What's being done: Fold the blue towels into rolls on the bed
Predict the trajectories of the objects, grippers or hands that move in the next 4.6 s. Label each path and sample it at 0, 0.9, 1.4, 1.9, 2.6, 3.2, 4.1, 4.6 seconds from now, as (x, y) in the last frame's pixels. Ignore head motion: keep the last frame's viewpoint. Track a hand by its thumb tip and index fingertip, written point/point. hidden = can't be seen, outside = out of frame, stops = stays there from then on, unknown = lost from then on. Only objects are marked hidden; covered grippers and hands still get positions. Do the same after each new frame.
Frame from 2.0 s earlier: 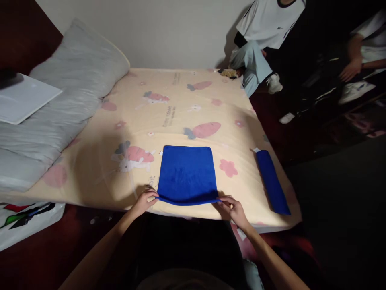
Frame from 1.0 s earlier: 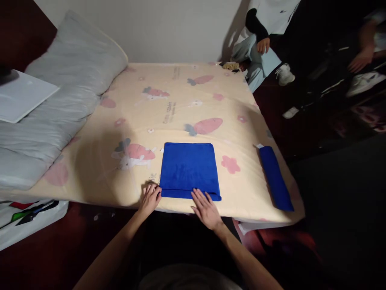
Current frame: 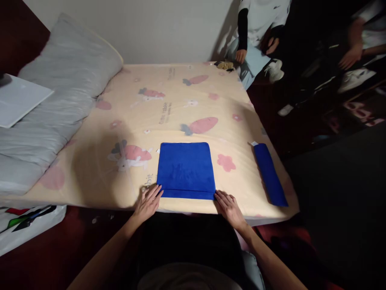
left hand: (157, 200)/(164, 191) (157, 197)/(162, 193) (180, 201)/(183, 197) (169, 198)/(174, 190) (172, 200)/(173, 186) (161, 193)/(162, 180) (161, 194)/(166, 193) (175, 191)/(180, 185)
right hand: (219, 203)/(213, 194) (216, 196)/(213, 190) (189, 202)/(186, 198) (201, 199)/(197, 189) (205, 198)/(205, 185) (216, 191)/(216, 180) (210, 193)/(206, 194) (196, 192)/(191, 183)

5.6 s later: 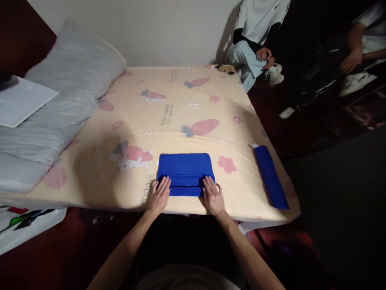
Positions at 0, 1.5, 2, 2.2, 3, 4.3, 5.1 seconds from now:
left hand: (168, 191)/(172, 179) (162, 190)/(168, 188) (182, 190)/(185, 179) (170, 188)/(171, 176) (163, 181)/(165, 170) (179, 181)/(181, 171) (163, 183)/(167, 175)
right hand: (204, 189)/(201, 179) (207, 191)/(205, 189) (189, 190)/(185, 180) (202, 186)/(202, 176) (211, 181)/(211, 171) (192, 180)/(191, 171) (210, 183)/(205, 174)

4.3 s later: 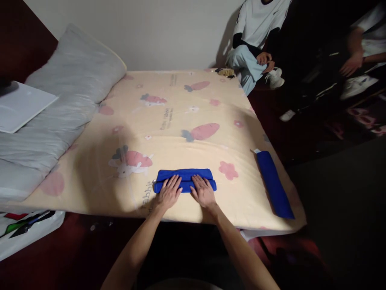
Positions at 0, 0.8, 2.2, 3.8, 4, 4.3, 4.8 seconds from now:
blue towel: (185, 180) (185, 179) (184, 184) (197, 219) (201, 210) (225, 220) (275, 159)
left hand: (179, 188)/(181, 178) (163, 190)/(167, 181) (166, 188)/(169, 175) unknown
right hand: (193, 187)/(191, 177) (211, 190)/(206, 181) (203, 189)/(201, 174) (196, 221)/(191, 209) (207, 223)/(203, 215) (230, 217)/(232, 209) (284, 166)/(294, 158)

